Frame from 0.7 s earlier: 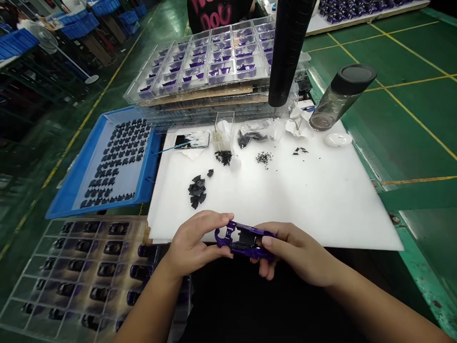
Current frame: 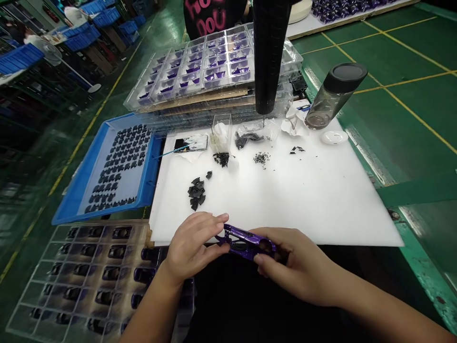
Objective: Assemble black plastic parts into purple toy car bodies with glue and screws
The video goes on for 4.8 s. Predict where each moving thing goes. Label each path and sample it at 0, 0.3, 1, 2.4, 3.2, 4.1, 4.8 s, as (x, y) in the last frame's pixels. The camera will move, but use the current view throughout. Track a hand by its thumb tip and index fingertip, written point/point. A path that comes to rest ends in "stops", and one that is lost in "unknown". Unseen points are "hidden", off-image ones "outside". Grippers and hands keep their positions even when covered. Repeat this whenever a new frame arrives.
purple toy car body: (246, 243) (246, 240) (247, 240) (263, 209) (263, 208) (260, 211) (259, 213)
small black plastic part: hidden hidden hidden (197, 189) (227, 204) (228, 203) (253, 195)
left hand: (226, 244)/(226, 224) (233, 255)/(233, 223) (240, 258)/(239, 225) (195, 190)/(194, 188) (221, 202)/(233, 195) (226, 204)/(225, 204) (252, 194)/(250, 195)
right hand: (257, 258)/(244, 249) (251, 240)/(254, 249) (254, 234)/(258, 247) (269, 185)/(250, 192) (270, 185)/(248, 192) (265, 188)/(245, 196) (263, 190)/(247, 203)

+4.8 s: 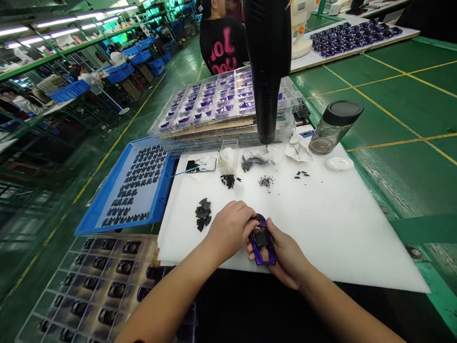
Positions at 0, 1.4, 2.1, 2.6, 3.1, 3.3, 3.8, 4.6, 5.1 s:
white glue bottle: (239, 187) (227, 190) (225, 211) (231, 213) (233, 215) (233, 216) (220, 211) (225, 215) (212, 208)
left hand: (255, 219)/(253, 221) (232, 191)/(234, 180) (229, 217)/(231, 205) (239, 220)/(238, 208) (241, 222)/(240, 210) (241, 223)/(240, 210) (225, 217)/(227, 206) (234, 218)/(233, 210) (220, 212)/(221, 206)
right hand: (266, 216)/(249, 229) (259, 218)/(254, 218) (252, 219)/(249, 223) stops

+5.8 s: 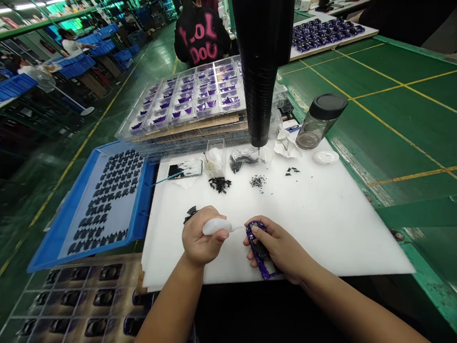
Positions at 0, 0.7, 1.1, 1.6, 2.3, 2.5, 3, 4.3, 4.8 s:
white glue bottle: (216, 227) (178, 184) (191, 154) (221, 211) (214, 208) (212, 209) (216, 213) (172, 158) (195, 181)
thin applicator stick: hidden hidden hidden (249, 216) (245, 215) (241, 219) (242, 221) (200, 159) hidden
left hand: (228, 233)/(225, 221) (191, 182)/(184, 177) (199, 152)/(197, 154) (238, 204)/(238, 202) (229, 202)/(229, 200) (227, 205)/(228, 203) (232, 207)/(233, 205) (187, 149)/(187, 150) (201, 170)/(198, 168)

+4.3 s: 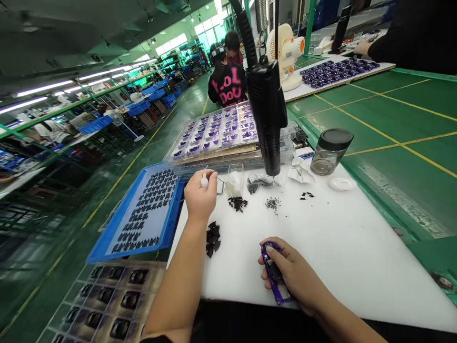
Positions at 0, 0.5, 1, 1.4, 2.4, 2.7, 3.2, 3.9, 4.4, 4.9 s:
purple toy car body: (276, 272) (276, 272) (277, 272) (275, 273) (276, 273) (274, 273) (278, 274) (285, 267) (286, 271) (292, 264)
white glue bottle: (204, 181) (216, 198) (239, 208) (242, 211) (245, 209) stops
blue-handled brush: (193, 196) (193, 196) (193, 196) (193, 196) (193, 196) (193, 196) (193, 196) (193, 196) (188, 188) (196, 188)
left hand: (214, 174)/(214, 174) (223, 190)/(220, 189) (245, 209)/(244, 204) (249, 212)/(249, 206) (250, 211)/(249, 204) (253, 213)/(249, 203) (175, 215)/(182, 205) (180, 202)/(185, 203) (179, 187)/(180, 187) (187, 187)/(190, 185)
right hand: (265, 244)/(262, 246) (266, 245)/(262, 246) (266, 245)/(261, 244) (266, 246)/(261, 245) (267, 246)/(262, 245) (264, 246)/(262, 246) (266, 243)/(264, 243) (270, 244)/(271, 235) (273, 244)/(268, 241) (283, 238)/(270, 237)

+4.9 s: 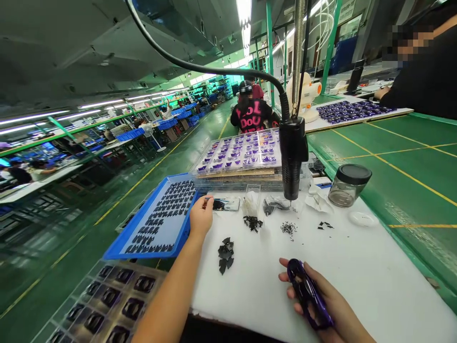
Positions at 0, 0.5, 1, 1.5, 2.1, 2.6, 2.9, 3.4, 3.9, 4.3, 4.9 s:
blue-handled brush: (216, 202) (210, 218) (256, 240) (260, 243) stops
left hand: (209, 200)/(210, 199) (192, 212)/(195, 212) (241, 225)/(243, 227) (249, 229)/(250, 231) (252, 230)/(253, 232) (255, 231)/(255, 234) (252, 231)/(253, 233) (250, 231)/(249, 233) (250, 230)/(251, 232) (252, 231)/(253, 234) (253, 233)/(254, 235)
right hand: (299, 264)/(284, 262) (295, 262)/(279, 265) stops

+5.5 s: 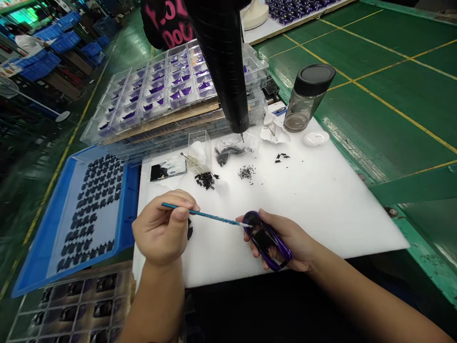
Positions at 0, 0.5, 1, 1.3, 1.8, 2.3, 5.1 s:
blue-handled brush: (206, 215) (205, 215) (201, 215) (205, 217) (187, 215) (71, 211) (133, 181)
left hand: (187, 205)/(191, 205) (187, 205)/(191, 205) (183, 208)/(185, 208) (187, 209)/(191, 210) (154, 208)/(165, 209) outside/(2, 231) (142, 87)/(147, 93)

